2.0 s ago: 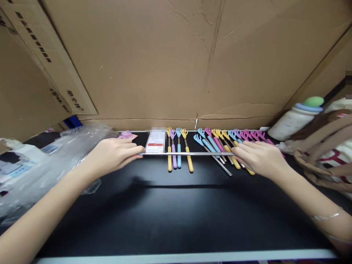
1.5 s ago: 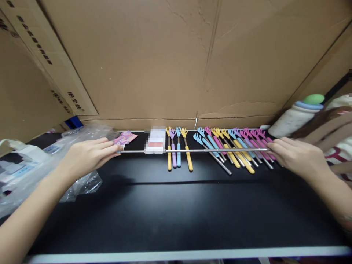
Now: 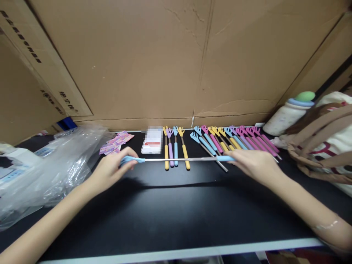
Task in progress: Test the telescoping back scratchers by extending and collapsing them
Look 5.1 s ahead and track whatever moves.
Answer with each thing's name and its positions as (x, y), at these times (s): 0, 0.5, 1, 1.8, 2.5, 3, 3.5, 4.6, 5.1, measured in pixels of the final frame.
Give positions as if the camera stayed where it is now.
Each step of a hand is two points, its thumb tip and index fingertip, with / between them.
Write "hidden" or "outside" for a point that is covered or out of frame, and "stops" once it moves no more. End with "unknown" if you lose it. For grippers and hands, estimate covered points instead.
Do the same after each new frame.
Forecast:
blue telescoping back scratcher: (183, 159) (185, 168) (185, 171) (187, 165) (192, 152) (192, 144) (193, 139) (187, 142) (184, 160)
left hand: (135, 160)/(134, 161) (159, 168)/(158, 168) (169, 171)/(166, 170) (152, 166)/(143, 167) (138, 153)/(130, 155) (115, 146)/(110, 147) (101, 142)/(96, 142) (107, 144)/(102, 143) (140, 160)/(136, 162)
right hand: (232, 158)/(228, 154) (202, 168)/(201, 165) (193, 172)/(196, 170) (222, 161)/(228, 162) (243, 148)/(249, 148) (266, 140)/(271, 140) (278, 139)/(281, 136) (264, 146)/(260, 140) (230, 165)/(225, 159)

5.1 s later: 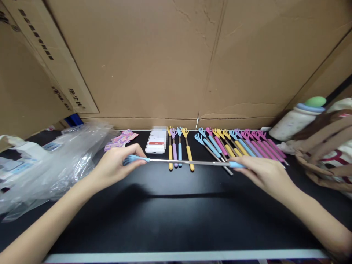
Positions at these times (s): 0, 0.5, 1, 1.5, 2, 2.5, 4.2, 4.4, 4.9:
blue telescoping back scratcher: (190, 162) (191, 163) (192, 169) (188, 168) (190, 157) (195, 148) (184, 135) (187, 132) (192, 137)
left hand: (146, 160)/(142, 161) (155, 163)/(151, 164) (174, 168)/(171, 168) (181, 167)/(177, 167) (147, 157)/(140, 158) (136, 147)/(130, 147) (92, 131)/(91, 130) (92, 125)/(89, 125) (102, 130)/(101, 130)
right hand: (236, 169)/(231, 163) (227, 168)/(225, 163) (201, 172)/(203, 169) (191, 168)/(195, 167) (229, 156)/(235, 156) unknown

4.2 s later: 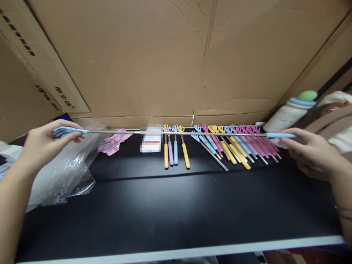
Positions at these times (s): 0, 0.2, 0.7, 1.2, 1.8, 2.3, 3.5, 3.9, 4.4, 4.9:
blue telescoping back scratcher: (179, 133) (181, 130) (187, 134) (186, 139) (187, 153) (183, 167) (188, 129) (195, 135) (194, 142) (191, 144)
left hand: (82, 131)/(81, 130) (81, 126)/(78, 126) (93, 130)/(92, 130) (96, 134)/(95, 132) (139, 158)/(137, 151) (149, 170)/(148, 162) (171, 147)/(175, 136) (187, 170)/(193, 165) (186, 166)/(190, 163) (186, 165)/(189, 162)
right hand: (280, 139)/(282, 135) (292, 132)/(294, 130) (295, 125)/(293, 134) (288, 130)/(287, 135) (242, 153)/(240, 158) (218, 169)/(223, 176) (199, 154)/(198, 151) (205, 152)/(201, 139) (201, 153)/(198, 142) (194, 153)/(194, 145)

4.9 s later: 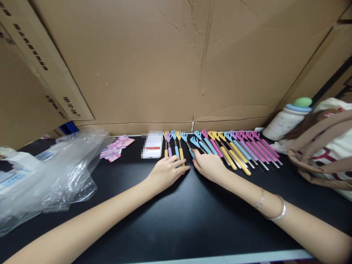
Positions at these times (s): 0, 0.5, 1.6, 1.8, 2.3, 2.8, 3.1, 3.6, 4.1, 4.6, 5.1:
blue telescoping back scratcher: (202, 150) (202, 150) (208, 156) (208, 156) (203, 160) (200, 152) (185, 152) (177, 174) (173, 175) (173, 177) (172, 180)
blue handle sleeve: (206, 148) (206, 148) (206, 148) (206, 148) (206, 148) (206, 148) (206, 148) (206, 148) (206, 149) (201, 150) (200, 143)
left hand: (185, 171)/(189, 168) (185, 171)/(188, 166) (183, 173)/(191, 170) (183, 173)/(191, 170) (183, 173)/(191, 169) (181, 171)/(191, 167) (169, 153)/(180, 145) (163, 172)/(160, 170) (158, 173)/(156, 170) (158, 174)/(159, 171) (157, 173)/(157, 173)
right hand: (194, 159)/(193, 151) (190, 159)/(188, 151) (207, 154)/(207, 155) (206, 157)/(206, 157) (200, 160)/(200, 157) (201, 154)/(199, 151) (195, 161)/(193, 159) (190, 171)/(192, 169) (206, 151)/(206, 149) (207, 150)/(204, 147) (208, 145)/(205, 142)

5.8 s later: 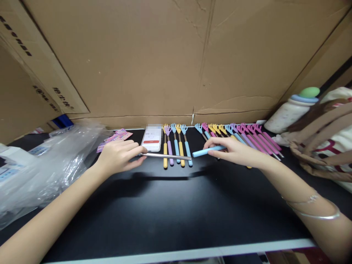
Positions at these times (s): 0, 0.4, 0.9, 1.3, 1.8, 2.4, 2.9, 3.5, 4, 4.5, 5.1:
blue telescoping back scratcher: (158, 155) (158, 154) (158, 152) (158, 153) (158, 155) (158, 153) (159, 151) (159, 151) (160, 155) (161, 158) (165, 158)
blue handle sleeve: (208, 151) (206, 152) (205, 152) (204, 153) (205, 156) (204, 151) (203, 146) (203, 147) (201, 155) stops
left hand: (142, 154)/(143, 152) (142, 153)/(142, 150) (141, 152)/(141, 149) (141, 151)/(141, 149) (142, 153)/(142, 151) (147, 154)/(145, 152) (148, 155)/(147, 152) (147, 156)/(148, 152) (146, 157)/(147, 153) (151, 159)/(149, 155) (154, 161)/(153, 159)
right hand: (209, 152)/(208, 152) (207, 153)/(205, 154) (206, 152)/(204, 154) (205, 152)/(206, 158) (204, 154)/(208, 162) (204, 152)/(203, 153) (204, 148)/(203, 147) (203, 149)/(202, 147) (202, 154)/(200, 157) (199, 157)/(198, 158) (197, 160)/(200, 158)

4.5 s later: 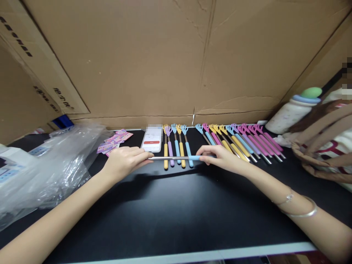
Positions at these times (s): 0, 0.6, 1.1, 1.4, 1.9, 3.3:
blue telescoping back scratcher: (162, 158) (166, 159) (169, 164) (172, 168) (175, 170) (178, 180)
blue handle sleeve: (200, 158) (202, 158) (200, 163) (195, 169) (197, 170) (205, 180)
left hand: (151, 160)/(149, 156) (154, 162)/(153, 160) (157, 166)/(155, 162) (159, 169)/(158, 165) (163, 172)/(162, 168) (175, 182)/(171, 177)
right hand: (200, 158)/(198, 159) (198, 161)/(201, 159) (194, 166)/(195, 163) (192, 168)/(191, 169) (190, 173)/(189, 170) (181, 181)/(181, 178)

